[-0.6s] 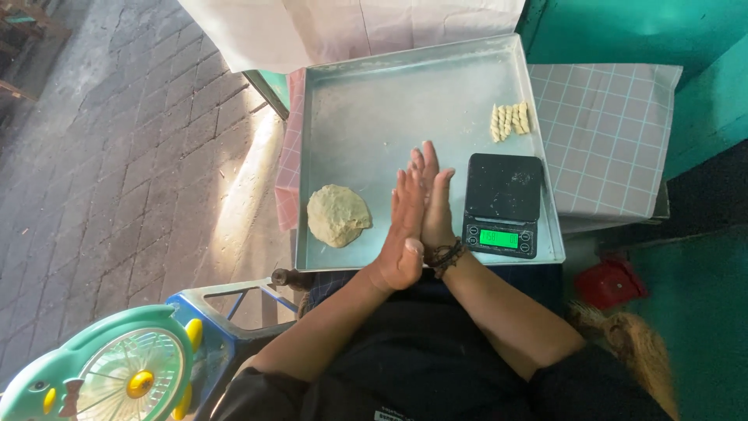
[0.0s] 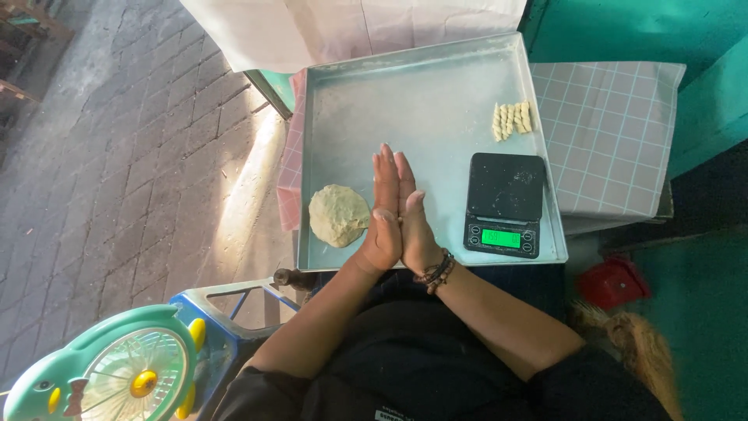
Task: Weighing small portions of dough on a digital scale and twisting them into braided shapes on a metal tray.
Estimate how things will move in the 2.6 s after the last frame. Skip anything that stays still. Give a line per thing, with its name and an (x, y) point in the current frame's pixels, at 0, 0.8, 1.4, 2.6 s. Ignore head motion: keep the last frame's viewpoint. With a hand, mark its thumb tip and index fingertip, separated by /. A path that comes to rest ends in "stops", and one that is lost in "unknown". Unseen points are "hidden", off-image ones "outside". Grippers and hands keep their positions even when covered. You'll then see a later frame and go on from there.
left hand: (384, 216)/(390, 155) (396, 231)/(406, 160) (416, 250)/(417, 179) (410, 208)/(406, 177)
right hand: (447, 173)/(426, 143) (429, 186)/(405, 154) (455, 173)/(432, 143) (458, 160)/(437, 146)

